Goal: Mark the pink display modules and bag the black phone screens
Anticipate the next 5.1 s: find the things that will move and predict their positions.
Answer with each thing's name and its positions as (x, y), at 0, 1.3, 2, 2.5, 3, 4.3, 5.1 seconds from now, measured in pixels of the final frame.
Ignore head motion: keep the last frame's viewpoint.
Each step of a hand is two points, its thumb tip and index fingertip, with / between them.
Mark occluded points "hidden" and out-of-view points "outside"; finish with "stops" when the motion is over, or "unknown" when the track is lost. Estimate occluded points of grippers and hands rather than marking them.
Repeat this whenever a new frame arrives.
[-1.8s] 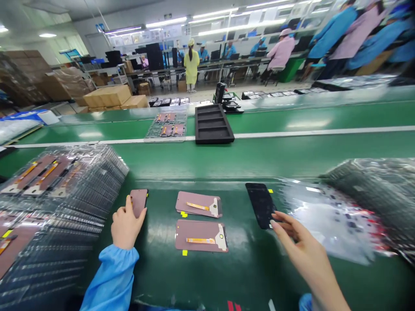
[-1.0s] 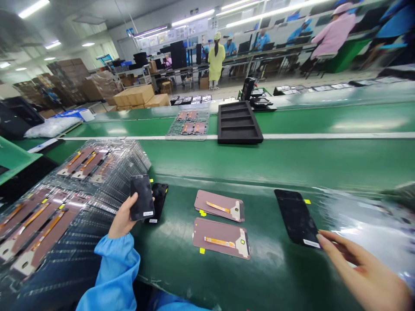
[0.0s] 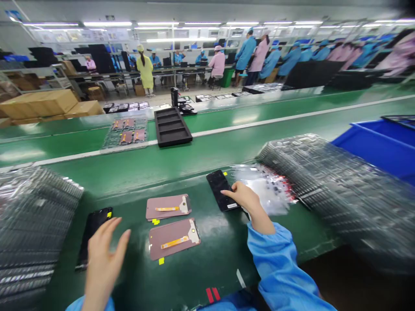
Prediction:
black phone screen: (222, 190) (171, 224) (181, 234) (181, 237) (186, 254) (198, 266) (170, 245)
clear protective film with white label and yellow tab: (222, 190) (181, 280) (195, 277) (197, 277) (186, 262) (177, 261) (170, 245)
left hand: (130, 232)/(124, 219) (179, 252)/(182, 230) (185, 270)/(193, 246) (183, 273)/(190, 246) (182, 246)/(189, 244) (184, 253)/(191, 241) (160, 250)/(181, 242)
right hand: (225, 190)/(232, 190) (205, 277)/(209, 288) (221, 257)/(223, 262) (223, 266)/(222, 268) (164, 237)/(170, 243) (167, 217)/(173, 220) (175, 222)/(177, 221)

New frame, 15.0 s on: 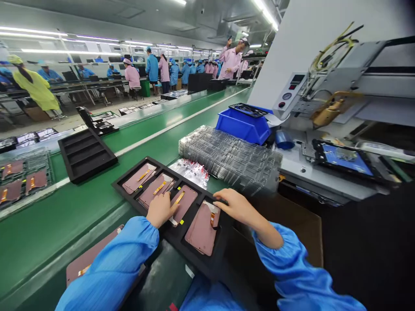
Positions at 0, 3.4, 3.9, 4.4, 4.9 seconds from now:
stack of pink display modules: (203, 227) hidden hidden outside outside
pink display modules with clear plastic sleeve: (139, 178) (141, 183) (142, 187) (141, 185) (94, 224)
right hand: (216, 203)/(213, 199) (134, 178)/(136, 177) (145, 192)/(136, 183) (140, 185)/(142, 182) (82, 223)/(86, 215)

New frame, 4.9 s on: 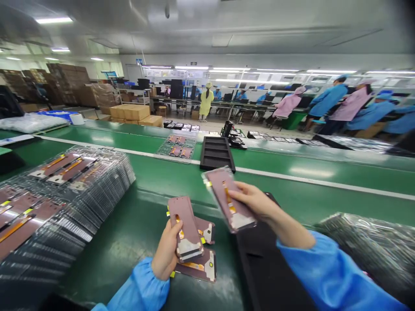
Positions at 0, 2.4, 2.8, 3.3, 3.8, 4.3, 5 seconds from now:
black foam compartment tray: (269, 263) hidden (236, 132) (223, 159) stops
stack of pink display modules: (184, 226) (141, 228) (144, 222) (144, 218) (147, 220) (148, 227) (127, 221)
pink display modules with clear plastic sleeve: (228, 199) (149, 223) (149, 222) (149, 220) (148, 218) (154, 222) (156, 247)
left hand: (183, 221)/(182, 213) (143, 221)/(142, 217) (142, 220)/(140, 215) (138, 216)/(140, 210) (139, 211)/(137, 203) (144, 218)/(141, 208) (143, 215)/(146, 211)

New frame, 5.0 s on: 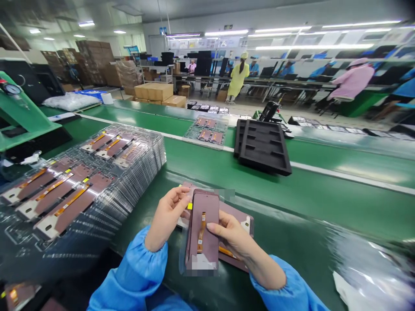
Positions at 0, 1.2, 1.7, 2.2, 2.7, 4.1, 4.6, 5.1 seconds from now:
pink display modules with clear plastic sleeve: (204, 230) (212, 222) (209, 226) (208, 227) (209, 230) hidden hidden (303, 282)
left hand: (192, 197)/(191, 193) (156, 191)/(155, 195) (187, 199)/(188, 194) (189, 201)/(191, 210) (169, 193)/(167, 189) outside unknown
right hand: (208, 225)/(200, 216) (218, 212)/(214, 204) (215, 215)/(210, 206) (213, 219)/(208, 211) (214, 218)/(209, 212) unknown

